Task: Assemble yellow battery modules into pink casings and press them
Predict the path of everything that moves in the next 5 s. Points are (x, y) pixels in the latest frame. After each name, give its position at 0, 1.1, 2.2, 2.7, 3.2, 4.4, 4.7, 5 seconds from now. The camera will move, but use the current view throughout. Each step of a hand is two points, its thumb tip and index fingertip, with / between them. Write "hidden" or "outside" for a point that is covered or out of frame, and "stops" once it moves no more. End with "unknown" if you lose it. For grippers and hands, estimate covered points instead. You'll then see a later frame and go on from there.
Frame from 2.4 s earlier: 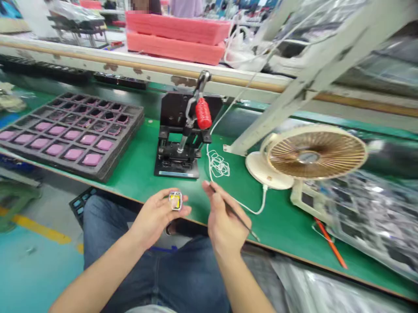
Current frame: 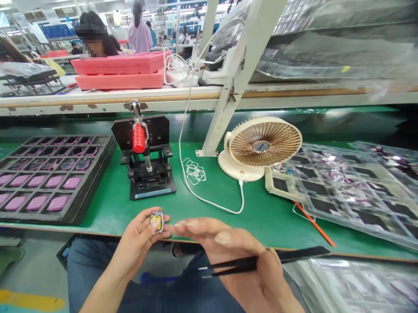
black tweezers: (265, 261) (236, 229) hidden (199, 136) (231, 219) (237, 257) (240, 263) (240, 263)
pink casing with yellow battery module: (157, 223) (157, 223) (155, 225) (155, 224) (155, 223) (154, 241) stops
bunch of white gasket rings: (194, 171) (194, 171) (198, 160) (185, 145) (196, 145) stops
left hand: (159, 221)/(160, 210) (162, 221)/(161, 210) (159, 224)/(161, 213) (157, 222)/(161, 210) (161, 218)/(165, 208) (168, 248)/(168, 242) (166, 250)/(167, 245) (166, 248)/(166, 245)
right hand: (273, 251)/(225, 242) (202, 214)/(187, 209) (195, 171)/(199, 165) (190, 136)/(184, 142) (228, 199)/(210, 201) (226, 247)/(193, 245) (225, 255)/(191, 253) (223, 257)/(190, 258)

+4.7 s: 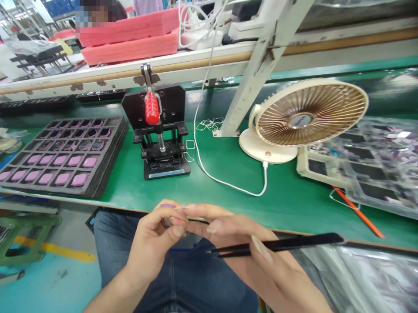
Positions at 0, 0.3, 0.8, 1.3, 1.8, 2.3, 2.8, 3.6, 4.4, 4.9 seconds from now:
black tweezers: (276, 245) (275, 245) (262, 244) (254, 255) (276, 237) outside outside outside (268, 282) (201, 262)
pink casing with yellow battery module: (170, 218) (170, 218) (170, 217) (171, 213) (173, 211) (183, 222) (191, 232) (206, 241) (176, 237) (173, 234)
pink back cover: hidden hidden hidden hidden hidden hidden hidden hidden (186, 230) (175, 233)
left hand: (183, 226)/(183, 222) (182, 224)/(182, 222) (183, 222)/(184, 218) (181, 212)/(182, 200) (180, 212)/(181, 202) unknown
right hand: (253, 235)/(214, 230) (250, 237)/(212, 234) (238, 232)/(200, 226) (233, 247)/(192, 241) (251, 228)/(247, 216) outside outside (343, 273)/(345, 269) (185, 243)/(188, 230) (181, 248)/(177, 236)

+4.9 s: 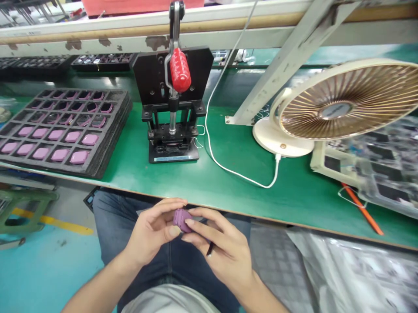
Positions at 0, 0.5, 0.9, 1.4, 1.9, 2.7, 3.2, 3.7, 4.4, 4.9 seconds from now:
black tweezers: (210, 249) (194, 248) (198, 246) (194, 244) (204, 239) (379, 190) outside outside (298, 181) (214, 228)
pink casing with yellow battery module: (181, 220) (178, 213) (181, 226) (181, 224) (188, 231) (190, 233) (193, 237) (187, 233) (194, 222) (175, 222)
pink back cover: (184, 219) (178, 210) (181, 223) (182, 221) (188, 228) (191, 231) (194, 234) (188, 231) (194, 219) (175, 221)
small metallic button: hidden hidden hidden hidden hidden hidden hidden hidden (258, 185) (182, 220)
left hand: (181, 230)/(182, 205) (177, 215)/(177, 200) (180, 226)/(176, 210) (180, 223)/(176, 207) (182, 220)/(196, 219) (196, 235)/(189, 221) (202, 237)/(193, 226) (194, 234)/(188, 225) (198, 223)/(197, 216) (179, 225)/(181, 215)
right hand: (188, 233)/(186, 223) (186, 226)/(181, 218) (186, 232)/(183, 229) (187, 232)/(185, 230) (194, 218)/(189, 238) unknown

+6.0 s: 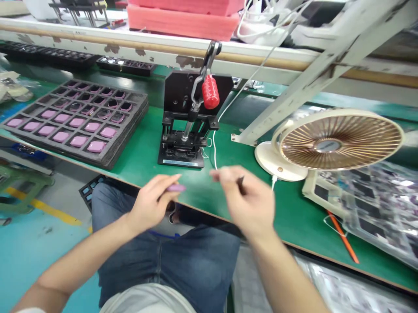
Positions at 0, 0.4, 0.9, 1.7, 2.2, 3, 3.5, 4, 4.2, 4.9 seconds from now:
black tweezers: (240, 183) (220, 104) (219, 141) (217, 179) (219, 180) (259, 209) (254, 218) (268, 234) (270, 234) outside
pink casing with yellow battery module: (175, 189) (176, 161) (160, 161) (183, 148) (184, 149) (185, 150) hidden hidden hidden hidden
pink back cover: (175, 187) (176, 160) (160, 159) (183, 147) (184, 147) (185, 148) hidden hidden hidden hidden
closed pink casing: hidden hidden (180, 145) (194, 170) (194, 173) (227, 198) (221, 205) (177, 200) (176, 204) (176, 217)
red-handled press lever: (210, 92) (215, 90) (212, 18) (212, 18) (212, 18) outside (215, 92) stops
left hand: (175, 191)/(183, 179) (180, 161)/(185, 158) (161, 164)/(166, 158) (180, 157)/(189, 147) (176, 159)/(187, 149) outside (220, 208)/(228, 172) (179, 203)/(178, 195) (177, 207)/(176, 199) (179, 225)/(175, 212)
right hand: (217, 172)/(209, 178) (206, 79)/(203, 61) (186, 154)/(182, 148) (195, 177)/(198, 170) (195, 179)/(199, 175) (235, 200)/(229, 196) (227, 213)/(223, 202) (284, 203)/(258, 220) (283, 202)/(260, 219) (411, 236)/(393, 235)

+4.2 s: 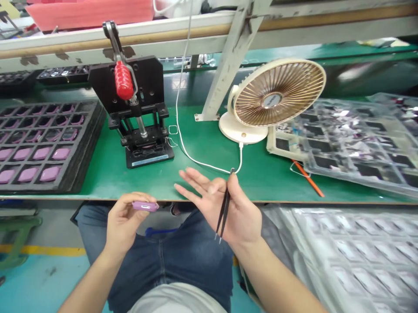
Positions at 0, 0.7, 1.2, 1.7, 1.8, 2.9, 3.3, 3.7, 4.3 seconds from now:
black tweezers: (225, 206) (392, 169) (353, 156) (346, 151) (290, 169) (212, 240) (194, 243) (191, 230) (188, 229)
closed pink casing: (145, 206) (155, 217) (171, 223) (172, 221) (173, 220) (170, 223) (164, 226) (162, 227) (160, 227)
small metallic button: hidden hidden hidden (321, 146) (272, 167) (180, 225) (168, 230) (167, 230) (166, 227)
left hand: (147, 209)/(143, 202) (158, 224)/(154, 212) (174, 225)/(170, 214) (174, 222)/(171, 213) (175, 223)/(172, 213) (170, 224)/(173, 216) (161, 226)/(167, 219) (160, 226)/(167, 222) (157, 226)/(165, 221)
right hand: (232, 170)/(214, 195) (342, 160)/(333, 164) (331, 169)/(338, 168) (311, 154)/(308, 156) (276, 167)/(271, 169) (194, 223)/(184, 221) (175, 231)/(169, 228) (171, 228)/(169, 229) (171, 225)/(170, 229)

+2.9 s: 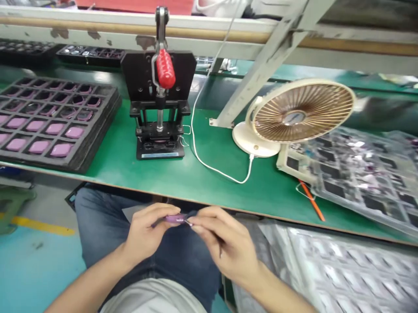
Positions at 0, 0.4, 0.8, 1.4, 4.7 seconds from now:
black tweezers: (219, 243) (199, 242) (197, 229) (194, 228) (242, 196)
closed pink casing: (176, 218) (165, 219) (163, 219) (160, 218) hidden
small metallic button: (188, 222) (174, 225) (173, 224) (171, 222) hidden
left hand: (175, 219)/(181, 213) (166, 220)/(174, 214) (164, 219)/(174, 217) (162, 219)/(172, 215) (33, 104)/(46, 107)
right hand: (202, 223)/(194, 220) (180, 227)/(175, 223) (177, 223)/(174, 224) (176, 221)/(176, 224) (237, 185)/(224, 187)

